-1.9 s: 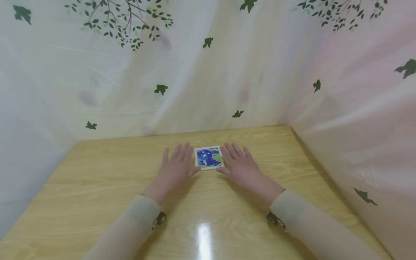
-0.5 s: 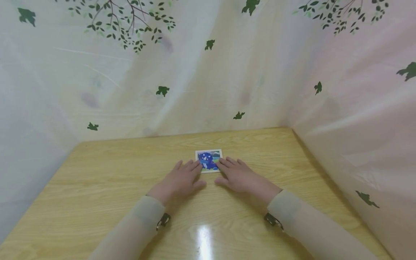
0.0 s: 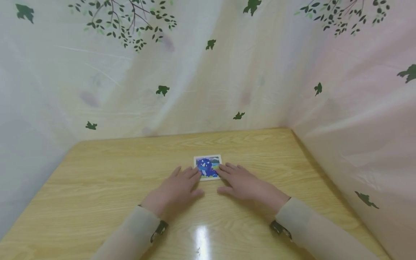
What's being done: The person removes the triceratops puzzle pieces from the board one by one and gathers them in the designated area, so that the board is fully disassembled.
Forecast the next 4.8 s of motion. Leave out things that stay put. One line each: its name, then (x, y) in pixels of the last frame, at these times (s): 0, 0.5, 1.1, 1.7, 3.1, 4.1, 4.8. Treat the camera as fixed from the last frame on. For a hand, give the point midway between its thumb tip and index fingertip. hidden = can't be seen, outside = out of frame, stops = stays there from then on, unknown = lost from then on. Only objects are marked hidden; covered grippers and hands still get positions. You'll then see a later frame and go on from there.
triceratops puzzle board: (208, 168) (206, 175) (205, 178) stops
blue and pink corner puzzle piece: (200, 162) (199, 168) (196, 171) (196, 171) (196, 171) (195, 168) (215, 160)
dark blue edge puzzle piece: (207, 161) (205, 168) (203, 171) stops
green and light blue corner puzzle piece: (215, 160) (214, 167) hidden hidden hidden hidden (212, 169)
light blue puzzle piece: (201, 167) (199, 174) (197, 178) stops
left hand: (204, 181) (202, 190) (200, 194) stops
right hand: (218, 179) (217, 186) (208, 169) (198, 167) (197, 169) (197, 163) (218, 156)

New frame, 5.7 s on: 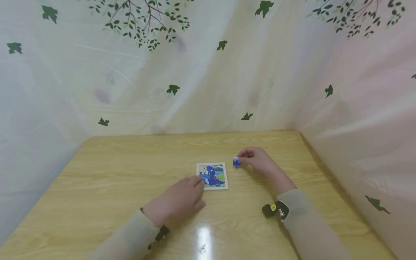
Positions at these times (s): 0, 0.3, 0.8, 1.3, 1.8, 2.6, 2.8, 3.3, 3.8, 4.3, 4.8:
right hand: (238, 158) (239, 160) (237, 160) (237, 160) (237, 159) (225, 151) (217, 155) (207, 164) (208, 168) stops

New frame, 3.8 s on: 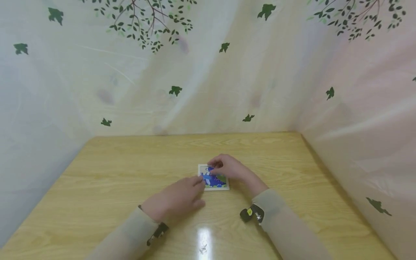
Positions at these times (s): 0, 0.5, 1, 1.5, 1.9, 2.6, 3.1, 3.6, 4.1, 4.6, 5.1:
dark blue edge puzzle piece: (211, 169) (212, 169) (211, 169) (212, 169) (212, 169) (211, 169) (211, 167) (222, 156) (241, 156) (247, 161) (247, 163)
right hand: (210, 169) (210, 170) (209, 170) (210, 170) (210, 169) (211, 167) (210, 163) (225, 154) (243, 154) (249, 158) (249, 160)

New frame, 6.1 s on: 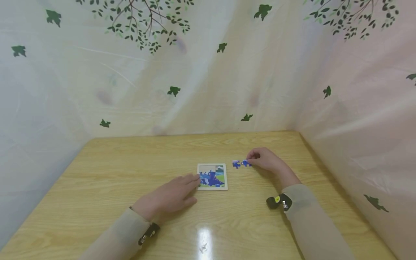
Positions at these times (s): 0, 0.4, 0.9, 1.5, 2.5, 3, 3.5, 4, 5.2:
green and light blue corner puzzle piece: (220, 169) (220, 169) (220, 169) (220, 169) (220, 169) (220, 169) (220, 169) (220, 169) (241, 154)
right hand: (248, 161) (248, 161) (248, 154) (225, 156) (217, 171) (218, 173) (219, 173) (219, 172) (241, 150)

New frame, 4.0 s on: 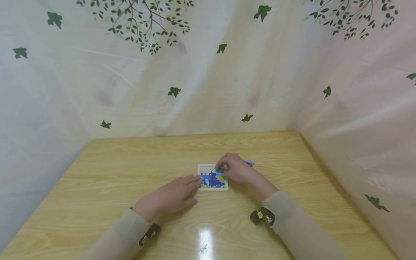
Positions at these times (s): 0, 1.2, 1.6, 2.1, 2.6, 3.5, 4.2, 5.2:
green and light blue corner puzzle piece: (220, 170) (242, 154) (251, 154) (258, 157) (260, 162) stops
right hand: (219, 172) (241, 151) (251, 151) (258, 154) (260, 159) (259, 161) (259, 161) (257, 154)

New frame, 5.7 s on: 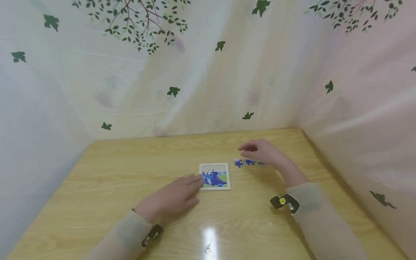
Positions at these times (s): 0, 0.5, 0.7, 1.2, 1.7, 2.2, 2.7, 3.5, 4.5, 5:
light blue puzzle piece: (207, 176) (207, 176) (207, 176) (207, 176) (206, 177) (206, 177) (206, 175) (208, 168) (238, 164) (240, 170)
right hand: (240, 152) (215, 161) (208, 164) (208, 170) (208, 175) (208, 175) (209, 173) (211, 166) (241, 161) (242, 167)

